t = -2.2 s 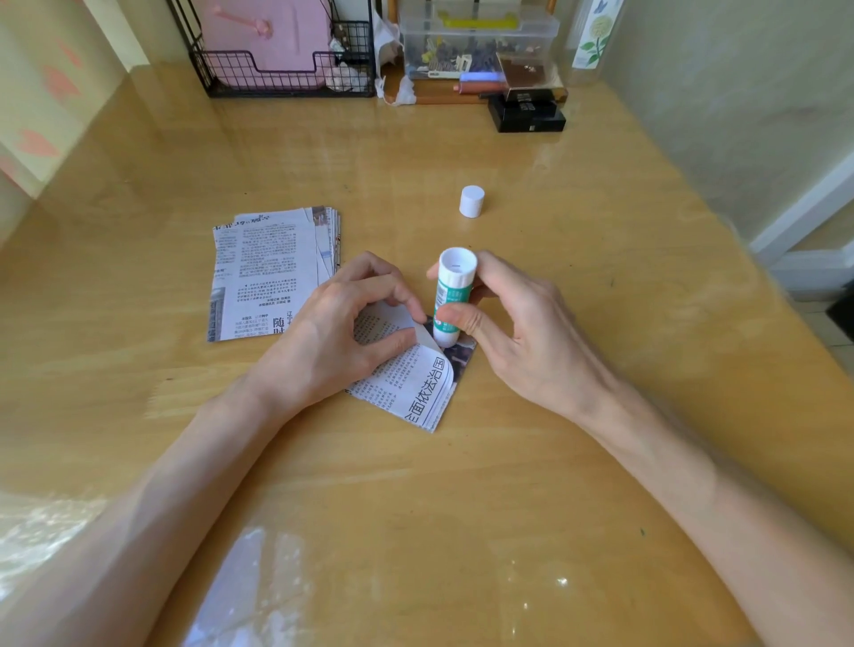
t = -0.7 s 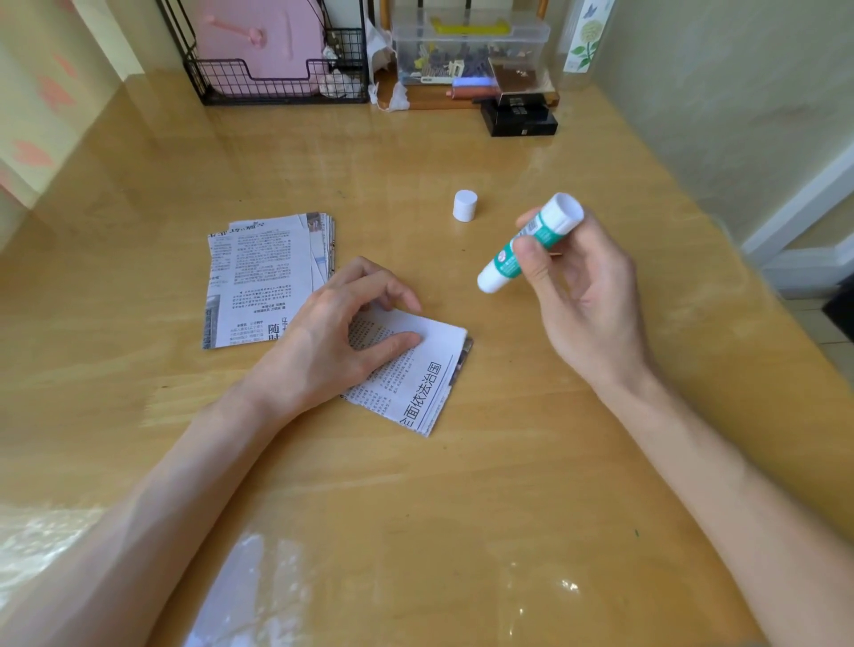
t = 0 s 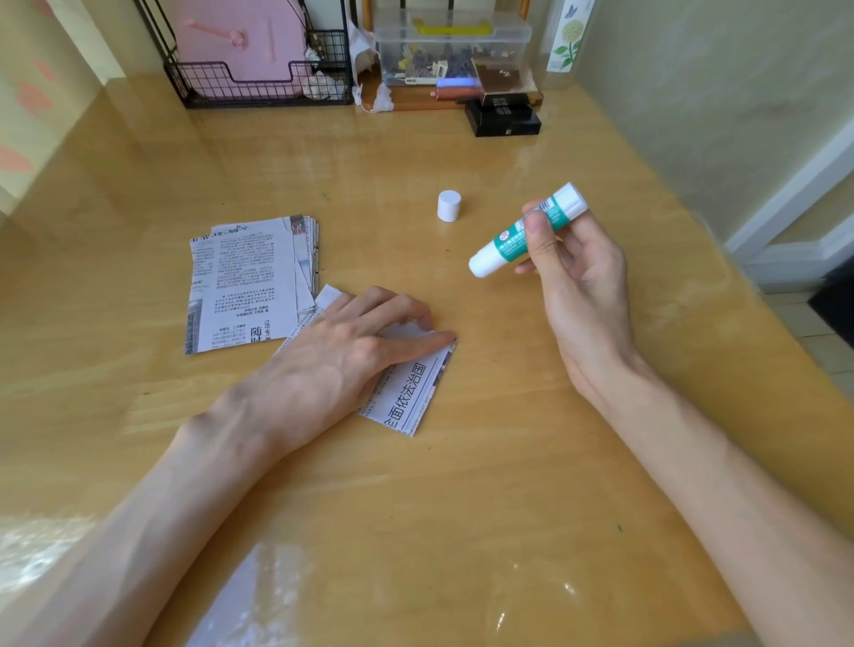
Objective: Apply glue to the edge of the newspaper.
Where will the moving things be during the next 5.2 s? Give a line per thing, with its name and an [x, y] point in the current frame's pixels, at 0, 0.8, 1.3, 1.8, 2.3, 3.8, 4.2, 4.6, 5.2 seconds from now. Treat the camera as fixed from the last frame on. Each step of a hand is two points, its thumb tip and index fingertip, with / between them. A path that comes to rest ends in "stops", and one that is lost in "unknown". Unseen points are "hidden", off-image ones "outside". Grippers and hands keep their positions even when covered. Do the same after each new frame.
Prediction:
green and white glue stick: [527, 231] [524, 234] [518, 234] [510, 247] [510, 247] [509, 252] [510, 252] [506, 249] [511, 238]
left hand: [367, 354]/[449, 329] [375, 365]/[445, 350] [411, 362]/[443, 328] [429, 379]/[434, 326] [434, 368]/[437, 339] [430, 370]/[434, 353] [428, 366]/[455, 330] [416, 359]/[427, 322] [365, 317]/[385, 242]
right hand: [534, 218]/[526, 214] [538, 216]/[523, 219] [530, 213]/[511, 222] [528, 213]/[500, 243] [527, 214]/[501, 243] [516, 226]/[500, 245] [519, 225]/[500, 243] [516, 226]/[501, 243] [522, 216]/[509, 239]

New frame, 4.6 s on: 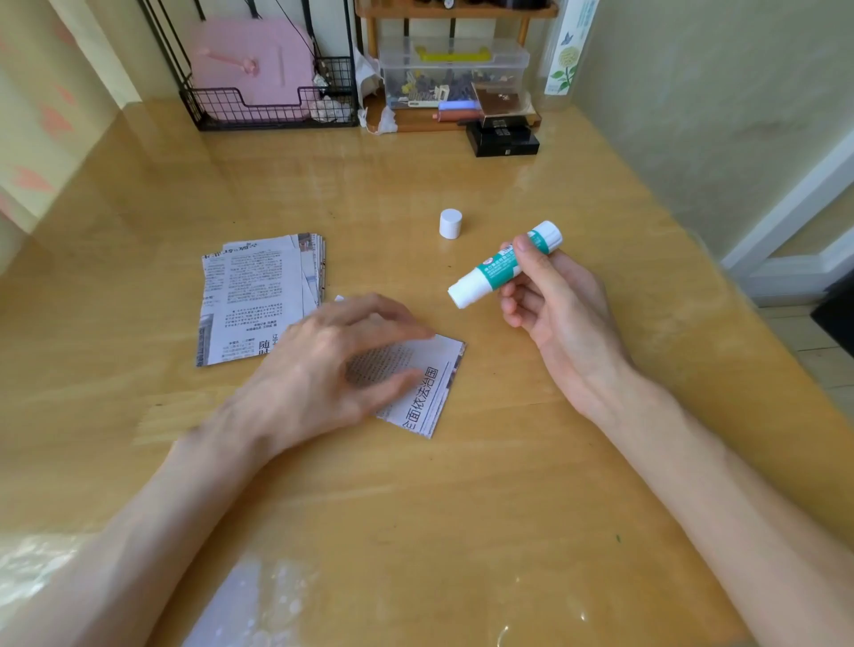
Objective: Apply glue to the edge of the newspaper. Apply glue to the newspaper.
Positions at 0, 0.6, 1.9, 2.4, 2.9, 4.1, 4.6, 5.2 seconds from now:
green and white glue stick: [504, 265] [509, 256] [552, 213] [481, 245] [389, 225] [371, 225] stops
layered newspaper piece with bold headline: [383, 364] [380, 361] [525, 246] [547, 250] stops
newspaper piece with QR code: [251, 300] [251, 300] [251, 300] [251, 300] [251, 300] [251, 300] [263, 325] [400, 350]
left hand: [418, 372]/[428, 335] [369, 331]/[389, 259] [471, 248]/[501, 200] [421, 240]/[430, 203] [290, 290]/[295, 266] [206, 270]/[242, 238] [214, 268]/[253, 239] [376, 375]/[376, 302]
right hand: [514, 244]/[500, 260] [520, 234]/[507, 256] [552, 230]/[542, 213] [461, 273]/[479, 245] [377, 257]/[396, 224] [271, 352]/[277, 336] [337, 319]/[317, 323] [470, 311]/[442, 313]

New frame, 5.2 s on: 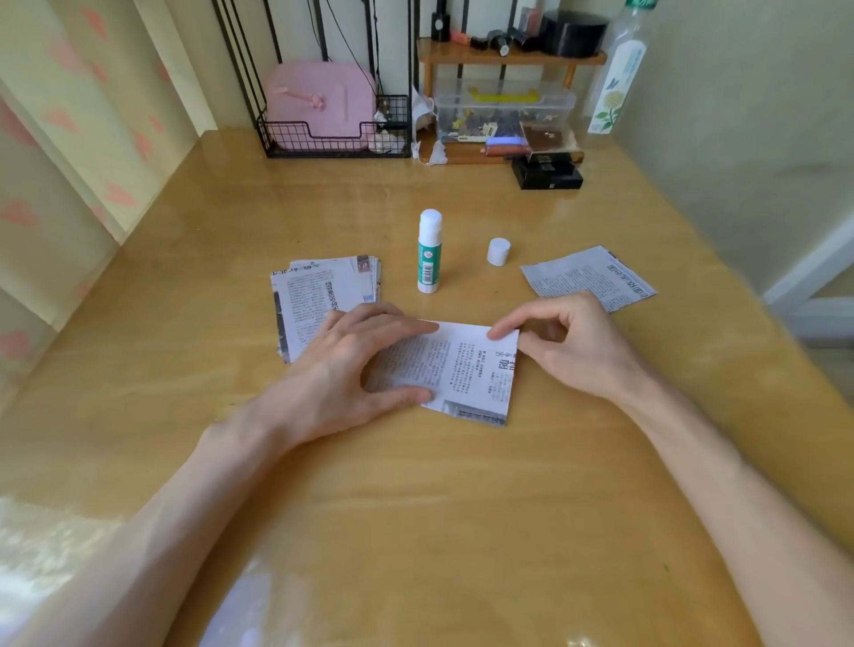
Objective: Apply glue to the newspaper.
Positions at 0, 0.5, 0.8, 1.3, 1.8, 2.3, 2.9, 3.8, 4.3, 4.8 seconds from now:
green and white glue stick: [430, 252] [430, 252] [430, 252] [430, 252] [453, 237] [519, 268] [441, 313] [434, 315] [438, 315] [439, 307]
newspaper piece with QR code: [450, 370] [463, 373] [465, 377] [474, 379] stops
left hand: [431, 392]/[431, 323] [436, 382]/[438, 321] [443, 387]/[440, 324] [451, 387]/[446, 328] [447, 390]/[442, 328] [422, 379]/[410, 332] [430, 392]/[420, 338] [430, 389]/[414, 340] stops
right hand: [519, 337]/[493, 337] [509, 329]/[489, 317] [481, 320]/[477, 287] [419, 288]/[447, 245] [436, 264]/[449, 257] [522, 262]/[515, 254] [438, 315]/[447, 309] [431, 337]/[437, 317] [440, 337]/[435, 313] [424, 331]/[442, 318]

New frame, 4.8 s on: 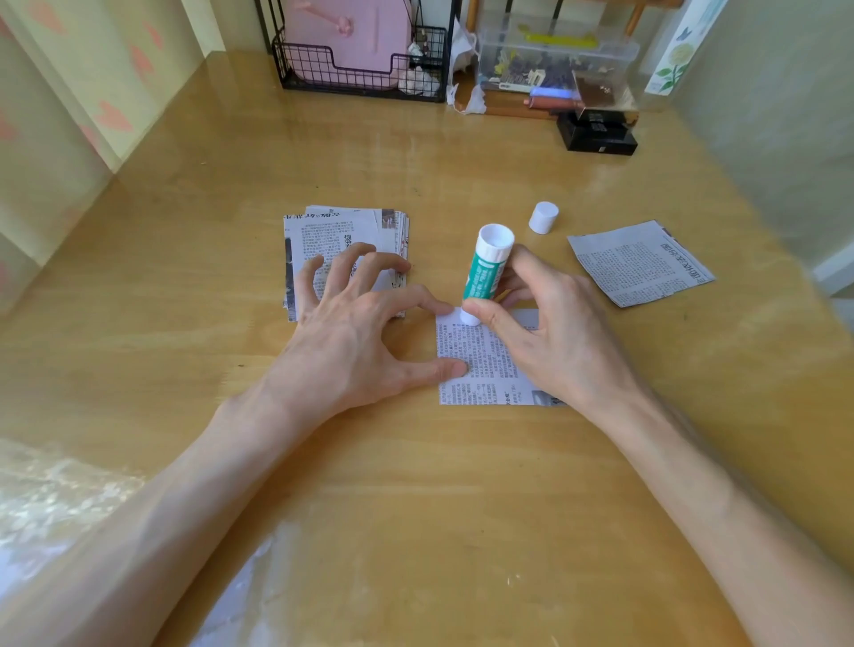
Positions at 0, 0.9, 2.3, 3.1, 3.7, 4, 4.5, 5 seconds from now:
green and white glue stick: [484, 273] [529, 276] [593, 273] [469, 285] [455, 278] [460, 265] [462, 302] [458, 277]
left hand: [470, 366]/[447, 308] [470, 373]/[446, 309] [468, 373]/[446, 311] [472, 374]/[418, 276] stops
right hand: [464, 300]/[484, 287] [517, 302]/[520, 283] [582, 299]/[581, 280] [458, 313]/[456, 285] [453, 303]/[454, 283] [459, 288]/[462, 270] [459, 328]/[456, 309] [455, 303]/[456, 284]

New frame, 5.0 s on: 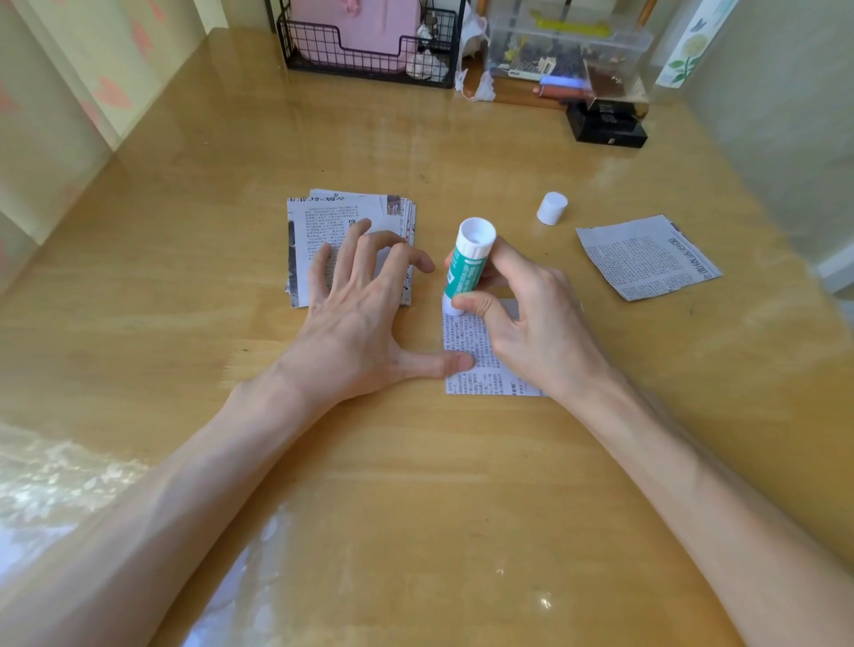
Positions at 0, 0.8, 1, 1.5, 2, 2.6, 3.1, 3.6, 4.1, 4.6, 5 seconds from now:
green and white glue stick: [467, 265] [542, 245] [489, 288] [470, 305] [470, 278] [499, 235] [521, 279] [485, 305] [480, 300] [485, 269] [502, 260]
left hand: [475, 362]/[427, 266] [474, 362]/[427, 266] [474, 364]/[427, 267] [476, 363]/[428, 265] [475, 361]/[428, 267] [475, 363]/[439, 271] [474, 360]/[451, 290] [477, 364]/[455, 309] [476, 375]/[459, 317] [474, 374]/[453, 307] [474, 376]/[451, 306]
right hand: [462, 292]/[464, 273] [516, 268]/[521, 242] [473, 316]/[471, 289] [467, 331]/[466, 312] [466, 306]/[466, 284] [478, 257]/[490, 242] [503, 295]/[505, 280] [471, 331]/[477, 313] [469, 324]/[480, 312] [470, 290]/[487, 282] [485, 278]/[504, 269]

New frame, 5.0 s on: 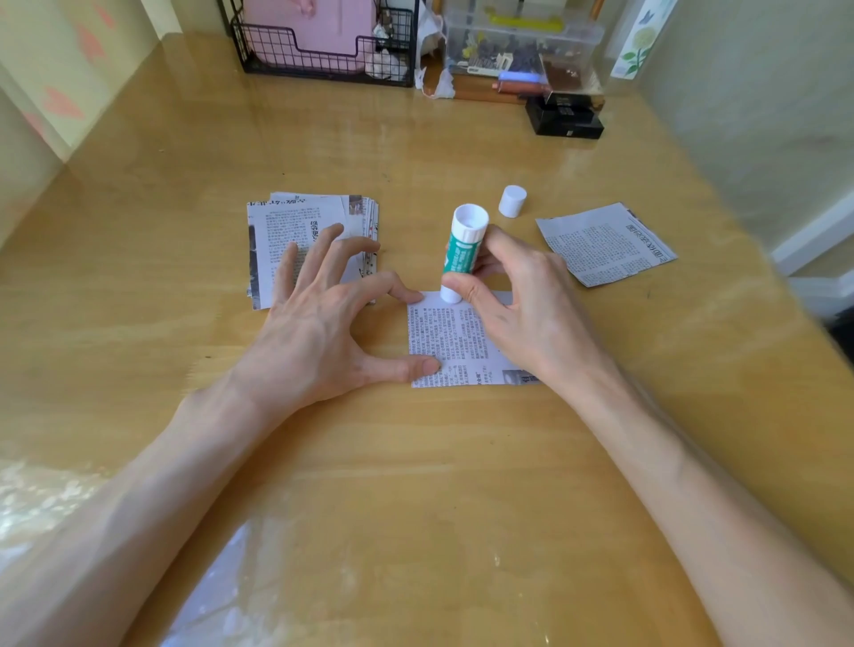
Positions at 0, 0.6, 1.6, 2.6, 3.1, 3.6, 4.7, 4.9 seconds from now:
green and white glue stick: [462, 253] [454, 267] [489, 265] [562, 263] [634, 228] [467, 270] [506, 275] [528, 276]
right hand: [446, 272]/[465, 262] [436, 287]/[448, 273] [470, 281]/[490, 274] [545, 280]/[556, 265] [610, 238]/[613, 227] [452, 287]/[463, 275] [490, 291]/[512, 284] [510, 291]/[528, 285]

